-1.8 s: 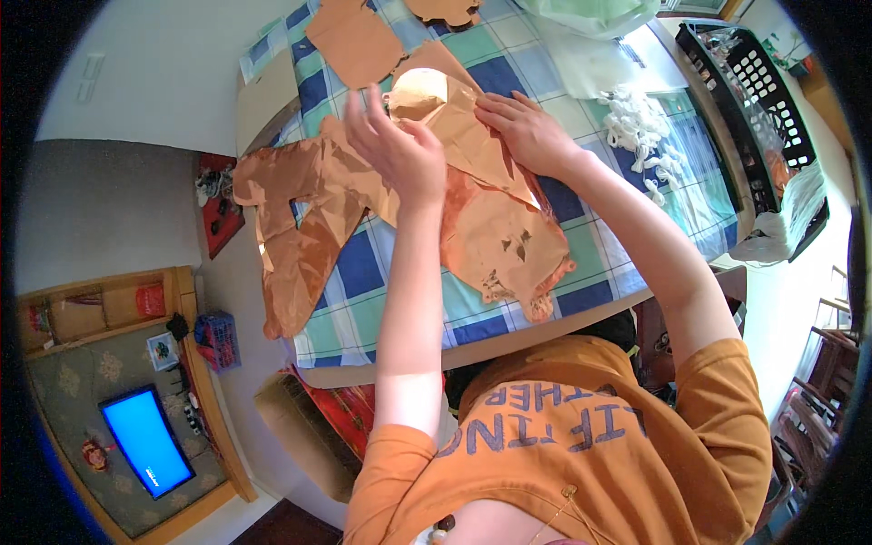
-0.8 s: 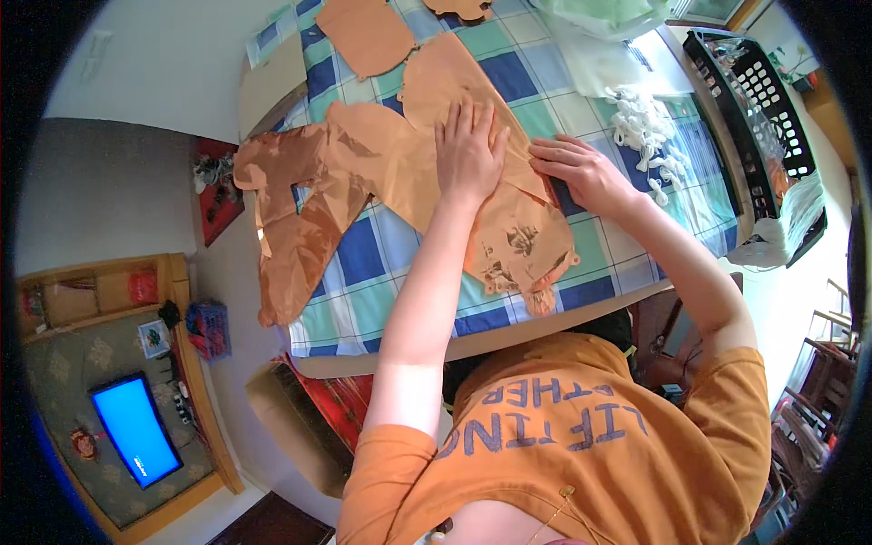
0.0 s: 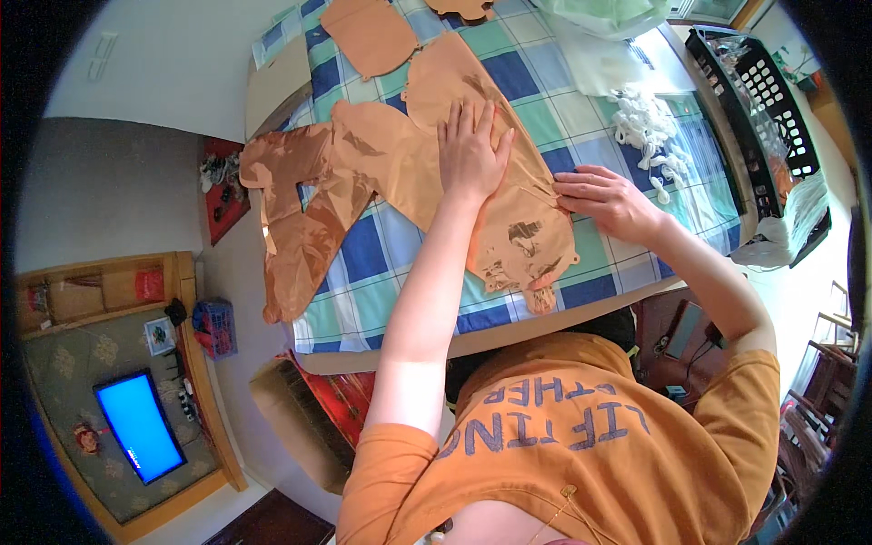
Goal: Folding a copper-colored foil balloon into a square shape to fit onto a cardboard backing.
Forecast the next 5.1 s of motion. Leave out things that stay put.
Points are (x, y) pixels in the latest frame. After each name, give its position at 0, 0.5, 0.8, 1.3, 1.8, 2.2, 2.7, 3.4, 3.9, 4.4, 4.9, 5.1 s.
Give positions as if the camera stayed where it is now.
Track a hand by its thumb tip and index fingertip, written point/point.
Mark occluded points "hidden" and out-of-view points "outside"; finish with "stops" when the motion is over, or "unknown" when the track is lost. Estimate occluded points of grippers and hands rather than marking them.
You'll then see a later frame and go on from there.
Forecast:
left hand: (512, 133)/(488, 102) (511, 135)/(488, 103) (508, 133)/(488, 104) (494, 109)/(499, 87) (467, 64)/(467, 48) (373, 157)/(361, 141) (385, 173)/(380, 157) (448, 131)/(435, 109) (463, 138)/(442, 115) (446, 144)/(428, 121) (470, 211)/(456, 171) (485, 245)/(465, 190)
right hand: (589, 214)/(562, 202) (601, 219)/(570, 212) (515, 124)/(497, 98) (511, 129)/(494, 102) (513, 133)/(493, 106) (511, 128)/(497, 103) (499, 125)/(489, 106) (499, 125)/(486, 103) (497, 132)/(485, 106) stops

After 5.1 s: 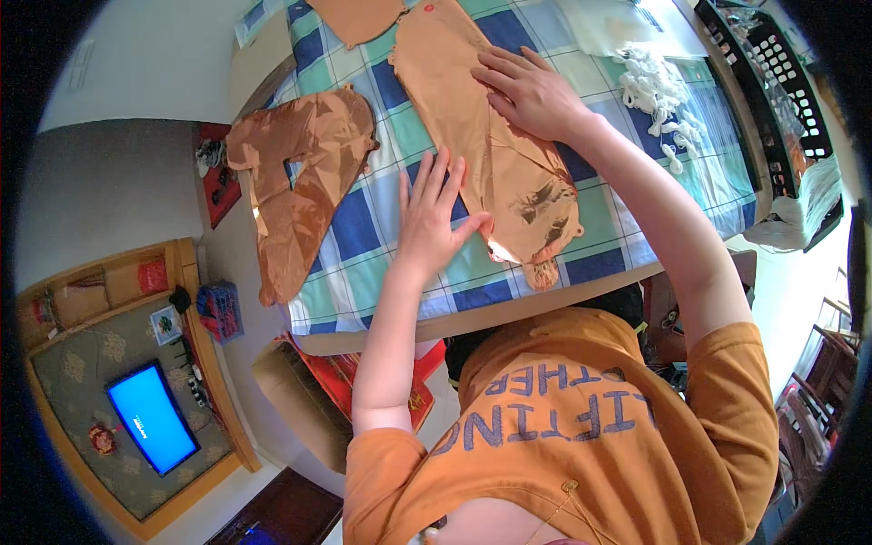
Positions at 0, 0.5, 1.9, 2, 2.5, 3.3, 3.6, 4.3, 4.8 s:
copper foil letter balloon with red dot: (484, 139) (484, 133) (461, 109) (461, 111) (428, 51) (456, 60) stops
cardboard backing sheet: (259, 59) (259, 59) (248, 56) (251, 49) (458, 126) (496, 167) stops
left hand: (484, 215)/(460, 156) (487, 262)/(463, 198) (250, 94)/(249, 85) (250, 84)/(249, 72) (469, 167)/(466, 138) (484, 100)/(480, 78) (485, 102)/(485, 82) (490, 108)/(490, 82) (463, 112)/(449, 86)
right hand: (492, 94)/(478, 68) (494, 94)/(479, 69) (503, 105)/(484, 75) (504, 100)/(485, 68) (542, 115)/(529, 63) (519, 167)/(496, 132) (519, 156)/(497, 124) (498, 76)/(486, 50) (499, 77)/(485, 51)

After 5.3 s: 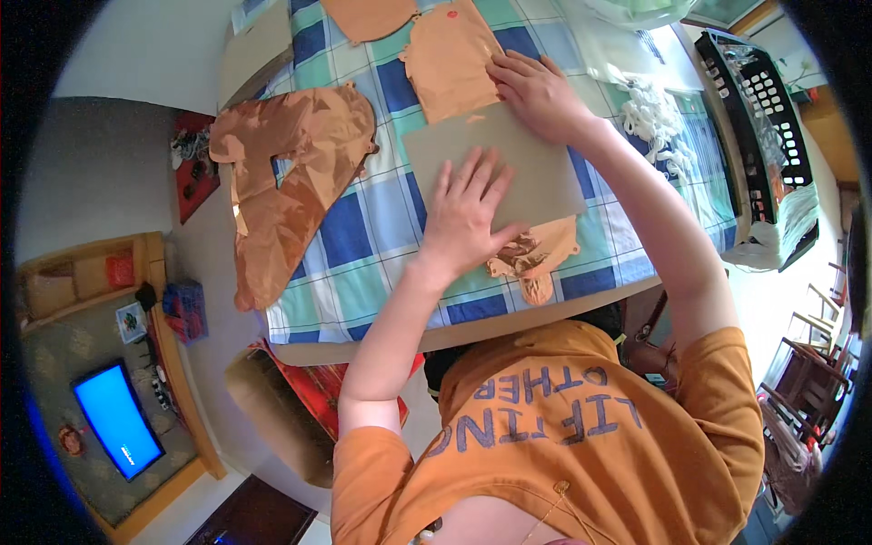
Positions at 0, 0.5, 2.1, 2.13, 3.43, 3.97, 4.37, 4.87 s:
copper foil letter balloon with red dot: (461, 75) (462, 70) (507, 178) (507, 180) (512, 164) (513, 163) (516, 172) (514, 175)
cardboard backing sheet: (495, 173) (494, 164) (427, 159) (426, 160) (491, 165) stops
left hand: (518, 222)/(508, 170) (523, 211)/(508, 159) (516, 215)/(514, 170) (518, 216)/(516, 170) (497, 162)/(472, 123) (496, 161)/(471, 122) (497, 167)/(473, 128) (494, 155)/(479, 124)
right hand: (503, 89)/(493, 67) (512, 53)/(512, 42) (513, 115)/(496, 95) (514, 122)/(497, 100) (549, 130)/(548, 120) (543, 152)/(551, 138) (568, 194)/(578, 186) (514, 127)/(506, 98)

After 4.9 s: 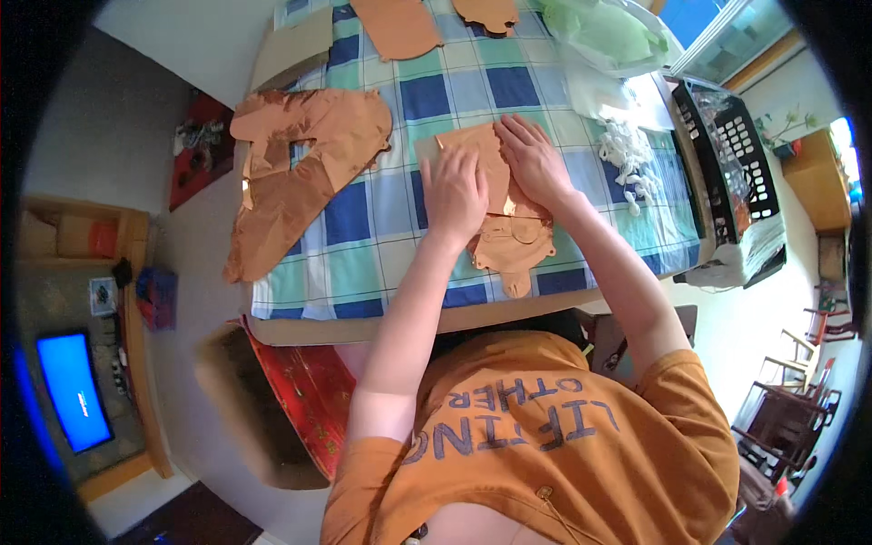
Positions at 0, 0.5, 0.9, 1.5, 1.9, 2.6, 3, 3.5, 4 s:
copper foil letter balloon with red dot: (499, 193) (502, 196) (503, 197) (507, 194) (499, 188) (493, 167) (488, 154) (488, 157) (490, 147)
cardboard backing sheet: (488, 174) (488, 174) (541, 174) (543, 172) (539, 158) (648, 247) (521, 250) (514, 252) (513, 250)
left hand: (485, 170)/(474, 144) (486, 175)/(452, 138) (485, 171)/(450, 134) (479, 165)/(443, 131) (473, 155)/(437, 118) unknown

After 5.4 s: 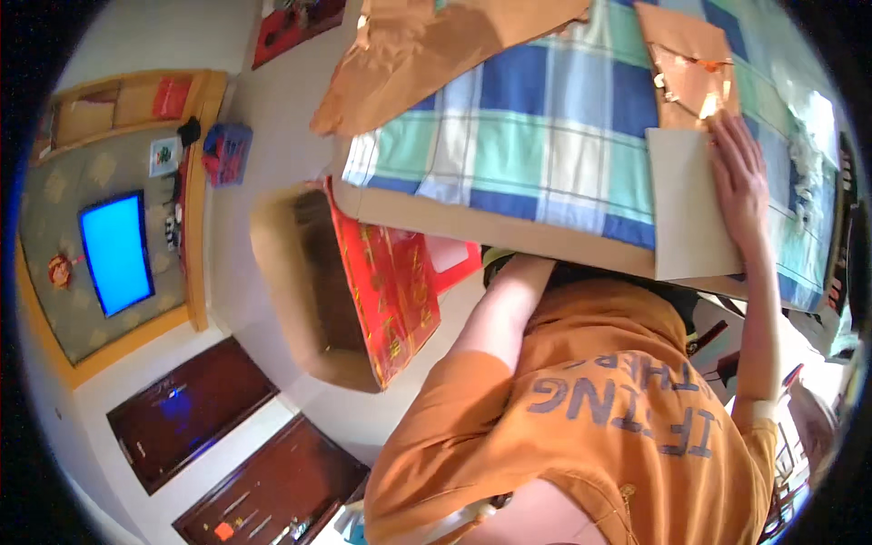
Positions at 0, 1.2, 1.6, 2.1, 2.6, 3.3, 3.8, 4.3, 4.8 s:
left hand: (577, 216)/(574, 212) (669, 112)/(676, 89) (625, 77)/(652, 68) (649, 75)/(660, 72) (652, 93)/(661, 79) (653, 132)/(670, 100) (646, 78)/(648, 58) (797, 450)/(820, 429) unknown
right hand: (726, 156)/(721, 119) (706, 125)/(707, 90) (695, 122)/(696, 90) (695, 120)/(695, 88) (694, 121)/(694, 90) (690, 123)/(682, 93) (694, 131)/(678, 95) stops

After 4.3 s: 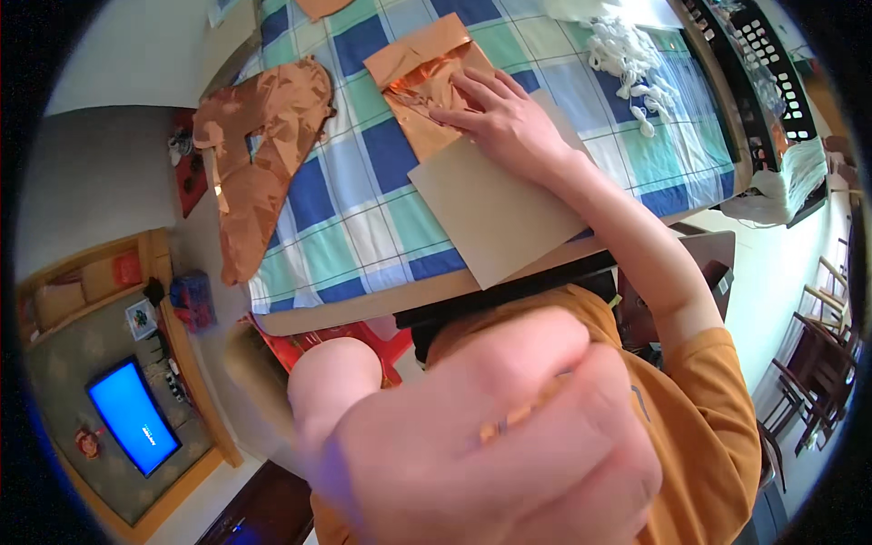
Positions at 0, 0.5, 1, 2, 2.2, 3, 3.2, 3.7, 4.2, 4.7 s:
left hand: (560, 459)/(575, 436) (608, 535)/(611, 467) (589, 521)/(502, 461) (628, 478)/(567, 449) (555, 488)/(496, 460) (557, 439)/(543, 417) (564, 461)/(539, 432) (494, 542)/(473, 521) (369, 129)/(368, 116) (408, 99)/(403, 109)

